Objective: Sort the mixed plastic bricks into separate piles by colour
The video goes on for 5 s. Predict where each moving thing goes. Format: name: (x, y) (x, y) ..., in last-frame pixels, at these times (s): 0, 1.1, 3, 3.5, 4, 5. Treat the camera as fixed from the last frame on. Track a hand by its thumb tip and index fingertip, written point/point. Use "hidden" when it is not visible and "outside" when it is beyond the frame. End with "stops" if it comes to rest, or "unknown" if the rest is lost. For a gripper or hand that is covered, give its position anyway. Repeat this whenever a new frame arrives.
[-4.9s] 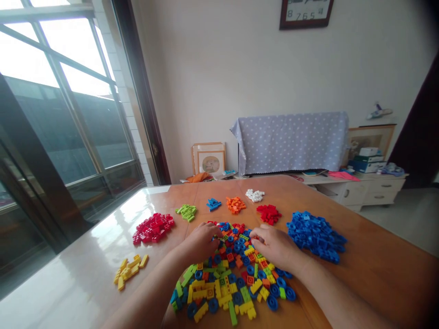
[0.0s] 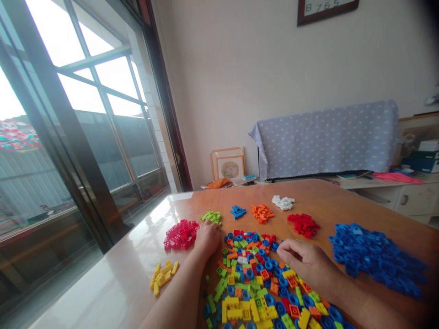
left hand: (217, 230)/(221, 229) (233, 240)/(237, 238) (215, 224)/(210, 218) (217, 225)/(215, 221) unknown
right hand: (280, 252)/(284, 262) (283, 254)/(296, 267) (282, 255)/(290, 268) (283, 257)/(290, 269) (285, 259)/(292, 269) (302, 256)/(298, 258)

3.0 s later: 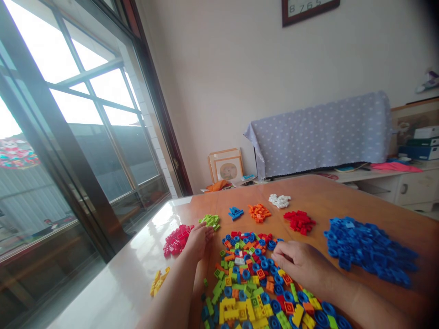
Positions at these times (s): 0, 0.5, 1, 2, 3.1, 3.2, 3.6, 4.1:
right hand: (275, 254)/(284, 266) (276, 256)/(284, 267) (278, 258)/(285, 267) (296, 254)/(292, 256) (289, 263)/(289, 264) (288, 263)/(287, 262) (285, 253)/(286, 255) (284, 257)/(286, 257)

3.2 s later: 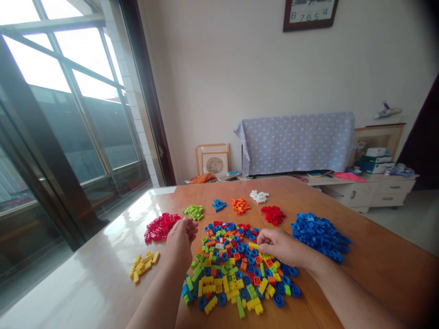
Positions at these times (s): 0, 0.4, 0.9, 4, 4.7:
small orange brick: hidden hidden hidden (257, 232) (239, 203)
left hand: (190, 219)/(193, 221) (185, 218)/(190, 222) (198, 228)/(196, 238) (202, 241)/(202, 246) (202, 239)/(201, 245)
right hand: (261, 247)/(260, 247) (259, 240)/(259, 242) (258, 243)/(259, 243) (257, 231)/(258, 230) (236, 197)/(238, 194)

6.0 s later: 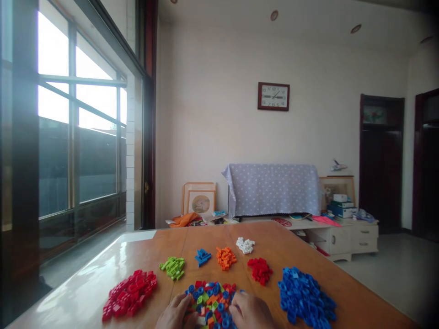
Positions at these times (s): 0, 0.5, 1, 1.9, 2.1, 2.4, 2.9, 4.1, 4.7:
right hand: (236, 309)/(234, 311) (236, 309)/(233, 311) (237, 310)/(237, 314) (238, 308)/(243, 319) (239, 307)/(243, 318) (239, 306)/(244, 318) (238, 307)/(241, 318) (228, 315)/outside (228, 312)/outside

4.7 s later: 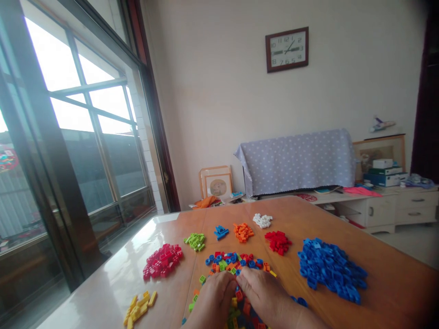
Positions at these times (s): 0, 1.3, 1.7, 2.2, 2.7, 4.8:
left hand: (237, 282)/(239, 292) (237, 280)/(235, 293) (238, 282)/(241, 286) (238, 283)/(238, 288) (224, 278)/(224, 278) (241, 230)/(237, 229)
right hand: (240, 276)/(245, 291) (240, 266)/(248, 288) (241, 270)/(248, 287) (242, 280)/(241, 285) (247, 274)/(250, 282) (271, 249)/(273, 256)

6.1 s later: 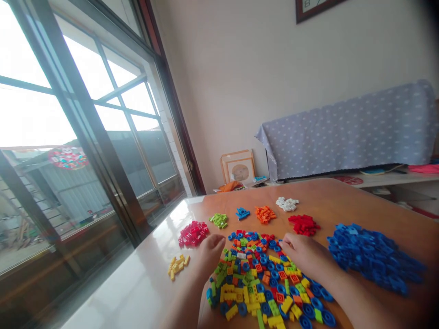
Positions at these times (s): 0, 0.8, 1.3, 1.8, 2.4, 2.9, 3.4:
narrow yellow brick: hidden (279, 259) (277, 255) (270, 254) (232, 246) (206, 240) hidden
left hand: (226, 240)/(226, 241) (228, 252)/(233, 249) (228, 249)/(234, 246) (238, 250)/(242, 250) (255, 264)/(255, 266) (203, 239)/(204, 239) (187, 251)/(188, 253)
right hand: (284, 241)/(292, 253) (285, 255)/(289, 262) (283, 255)/(287, 261) (275, 258)/(279, 262) (261, 267)/(264, 271) (265, 256)/(268, 263) (265, 254)/(269, 262)

